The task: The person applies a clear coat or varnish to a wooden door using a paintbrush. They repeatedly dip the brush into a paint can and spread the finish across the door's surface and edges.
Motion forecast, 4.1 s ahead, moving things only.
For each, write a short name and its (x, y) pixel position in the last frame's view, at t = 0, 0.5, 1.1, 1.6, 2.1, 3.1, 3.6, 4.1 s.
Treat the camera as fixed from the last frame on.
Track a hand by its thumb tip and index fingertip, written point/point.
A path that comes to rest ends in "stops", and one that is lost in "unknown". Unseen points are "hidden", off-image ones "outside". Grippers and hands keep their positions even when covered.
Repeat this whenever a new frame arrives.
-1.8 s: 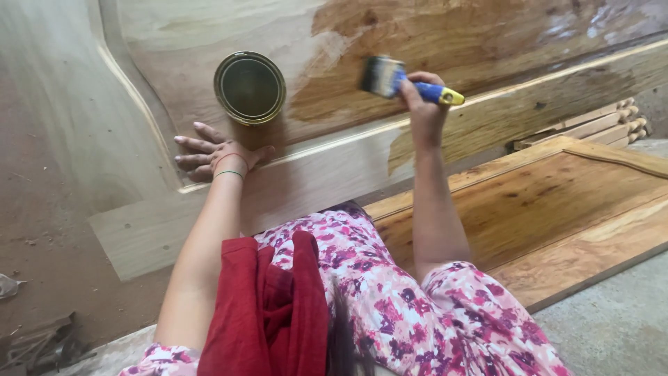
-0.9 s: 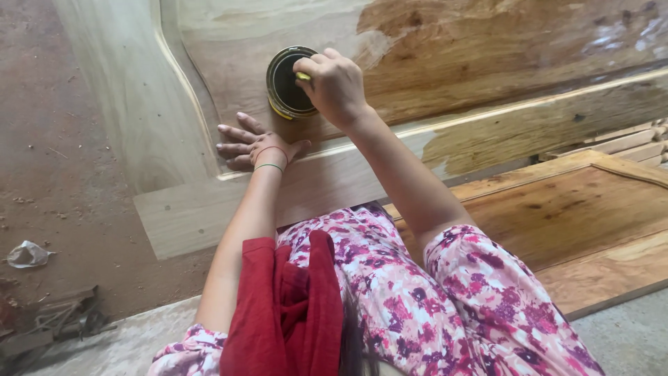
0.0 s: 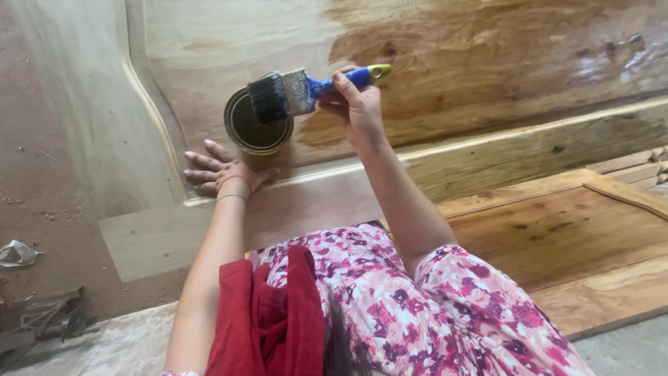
blue and yellow paintbrush: (316, 89) (399, 23) (346, 22) (450, 45) (371, 19) outside outside outside
left hand: (277, 172)/(203, 144) (274, 174)/(200, 147) (274, 178)/(201, 146) (275, 179)/(203, 144) (273, 176)/(200, 147) (271, 181)/(197, 149) (258, 189)/(196, 157) (268, 184)/(196, 156)
right hand: (338, 78)/(340, 73) (415, 15)/(421, 13) (333, 34)/(336, 28) (459, 44)/(467, 42) (374, 25)/(368, 24) outside outside outside

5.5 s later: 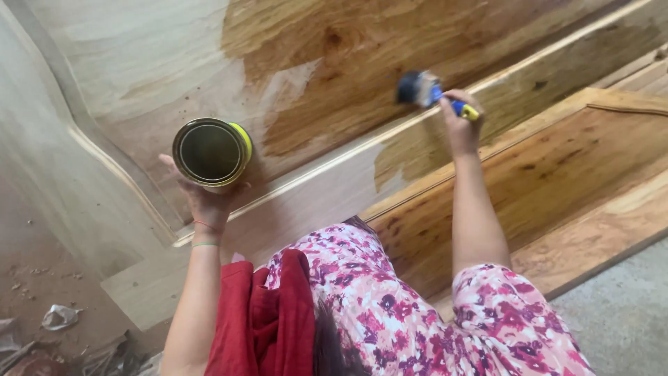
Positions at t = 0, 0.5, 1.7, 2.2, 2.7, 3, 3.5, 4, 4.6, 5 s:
blue and yellow paintbrush: (434, 95) (322, 170) (326, 159) (278, 194) (161, 291) (164, 294) (152, 280) (160, 273) (173, 275) (215, 252)
green and yellow varnish can: (212, 153) (208, 148) (111, 288) (153, 272) (176, 247) (174, 247) (167, 247) (174, 243) (181, 241) (196, 238)
left hand: (248, 187)/(169, 154) (249, 165)/(187, 153) (163, 287)/(96, 289) (188, 274)/(106, 276) (201, 263)/(137, 243) (205, 263)/(137, 242) (204, 258)/(132, 240) (212, 252)/(136, 232) (211, 253)/(145, 234) (217, 253)/(156, 231)
right hand: (439, 99)/(441, 97) (321, 182)/(319, 179) (329, 154)/(331, 146) (280, 186)/(279, 178) (169, 292)/(163, 282) (172, 298)/(167, 284) (161, 286)/(155, 279) (156, 277)/(153, 271) (171, 282)/(168, 270) (214, 254)/(221, 247)

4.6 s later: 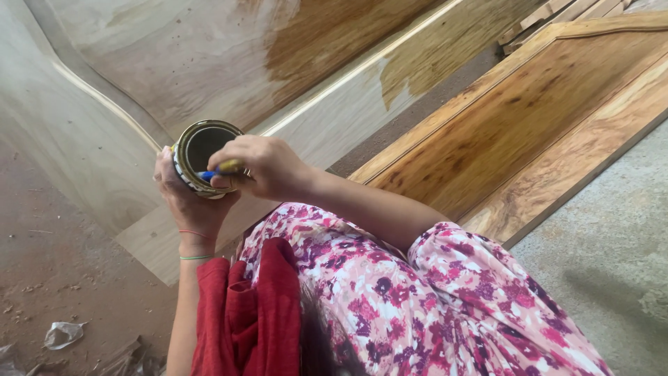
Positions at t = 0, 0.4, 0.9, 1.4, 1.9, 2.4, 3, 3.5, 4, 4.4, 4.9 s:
blue and yellow paintbrush: (214, 172) (257, 136) (328, 121) (386, 103) (287, 183) (436, 108) (304, 173) (435, 22) (275, 105) (240, 138) (312, 102)
green and yellow varnish can: (209, 158) (223, 155) (252, 146) (250, 157) (179, 229) (163, 254) (171, 244) (157, 272) (155, 280) (145, 288) (134, 296)
left hand: (239, 176)/(170, 151) (245, 177)/(181, 148) (271, 173)/(213, 136) (280, 178)/(236, 160) (226, 226)/(151, 263) (210, 244)/(138, 281) (217, 236)/(147, 272) (203, 259)/(130, 301) (202, 263)/(131, 312) (193, 267)/(123, 317) (183, 274)/(110, 329)
right hand: (213, 182)/(209, 166) (257, 138)/(263, 130) (355, 98)/(359, 101) (403, 93)/(414, 94) (285, 199)/(286, 197) (442, 105)/(449, 101) (309, 183)/(311, 183) (426, 17)/(435, 7) (271, 109)/(264, 94) (236, 138)/(232, 134) (316, 97)/(311, 98)

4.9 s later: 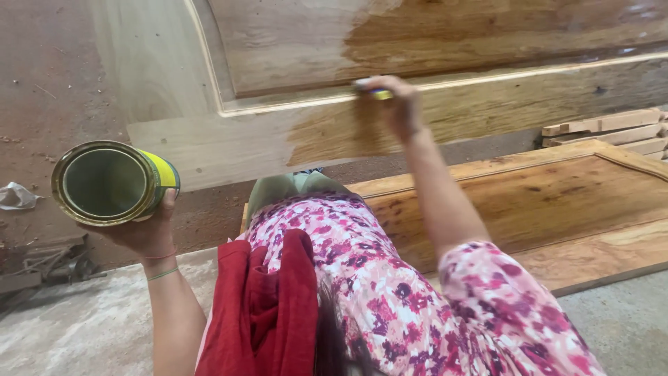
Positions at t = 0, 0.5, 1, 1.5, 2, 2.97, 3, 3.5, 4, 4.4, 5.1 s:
blue and yellow paintbrush: (371, 89) (355, 93) (388, 68) (336, 94) (320, 136) (295, 72) (288, 69) (403, 100) (203, 186) (371, 172) (128, 218)
green and yellow varnish can: (114, 183) (101, 195) (97, 203) (107, 210) (125, 228) (91, 221) (84, 221) (31, 197) (45, 174) (49, 179) (134, 179)
left hand: (169, 188)/(75, 202) (158, 197)/(69, 213) (153, 204)/(62, 224) (162, 209)/(74, 229) (175, 226)/(89, 247) (150, 225)/(55, 238) (145, 224)/(49, 236) (97, 209)/outside (109, 194)/outside (109, 199)/outside (167, 206)/(90, 155)
right hand: (376, 87)/(372, 85) (363, 97)/(364, 92) (385, 70)/(383, 65) (341, 95)/(341, 89) (313, 149)/(308, 152) (288, 69)/(286, 63) (286, 66)/(283, 59) (408, 86)/(407, 86) (203, 193)/(202, 192) (368, 175)/(368, 177) (130, 226)/(125, 224)

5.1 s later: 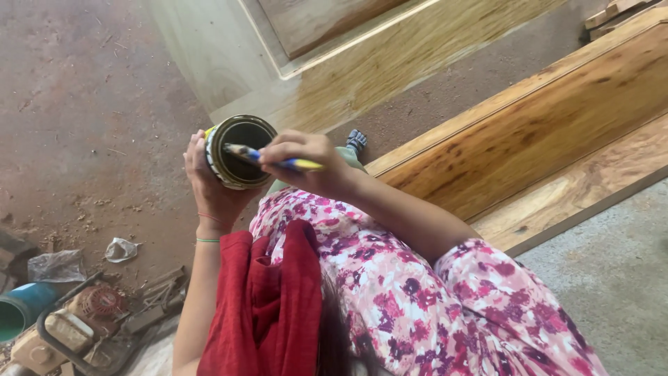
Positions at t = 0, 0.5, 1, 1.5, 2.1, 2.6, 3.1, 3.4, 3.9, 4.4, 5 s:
blue and yellow paintbrush: (263, 158) (251, 153) (286, 152) (375, 110) (402, 79) (375, 99) (541, 32) (448, 87) (585, 14) (499, 30) (515, 1)
green and yellow varnish can: (240, 151) (244, 150) (261, 134) (235, 123) (231, 129) (196, 150) (260, 120) (290, 104) (294, 112) (297, 114) (226, 190)
left hand: (270, 172)/(205, 136) (265, 170)/(209, 135) (280, 157)/(228, 119) (263, 139)/(207, 119) (268, 147)/(200, 131) (235, 160)/(165, 157) (292, 133)/(237, 123) (319, 118)/(271, 105) (321, 124)/(277, 115) (326, 125)/(280, 119) (259, 189)/(204, 204)
right hand: (265, 167)/(263, 163) (254, 158)/(250, 151) (291, 153)/(281, 152) (387, 100)/(394, 100) (393, 86)/(392, 85) (367, 109)/(378, 99) (530, 34)/(540, 37) (446, 103)/(453, 98) (581, 16)/(580, 20) (495, 35)/(504, 29) (503, 5)/(507, 4)

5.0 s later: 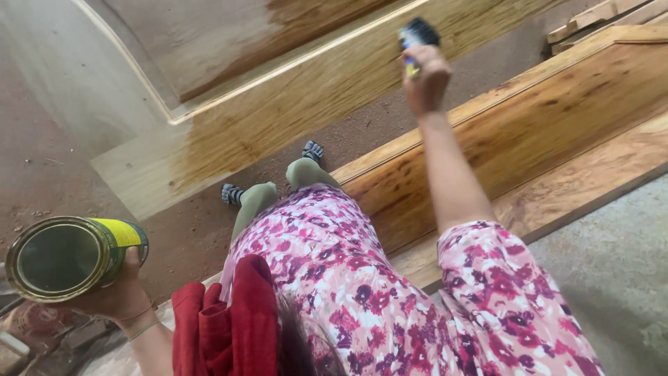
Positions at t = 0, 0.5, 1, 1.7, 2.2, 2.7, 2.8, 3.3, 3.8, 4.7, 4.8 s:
blue and yellow paintbrush: (414, 46) (189, 199) (197, 148) (135, 214) (133, 180) (249, 153) (264, 147) (119, 237) (176, 166) (302, 87) (313, 84)
green and yellow varnish can: (73, 257) (12, 280) outside (4, 304) (8, 313) (23, 283) (17, 282) outside outside outside outside
left hand: (128, 246)/(33, 281) (77, 271)/outside (39, 285)/outside (67, 291)/outside (71, 294)/outside (83, 280)/outside (74, 277)/outside (25, 287)/outside (20, 280)/outside (52, 230)/outside (55, 222)/outside
right hand: (404, 49)/(406, 49) (183, 216)/(181, 213) (199, 155)/(192, 154) (145, 226)/(133, 231) (132, 178)/(134, 170) (255, 151)/(256, 153) (269, 150)/(268, 152) (120, 239)/(114, 238) (158, 160)/(178, 166) (319, 94)/(329, 92) (334, 96)/(336, 93)

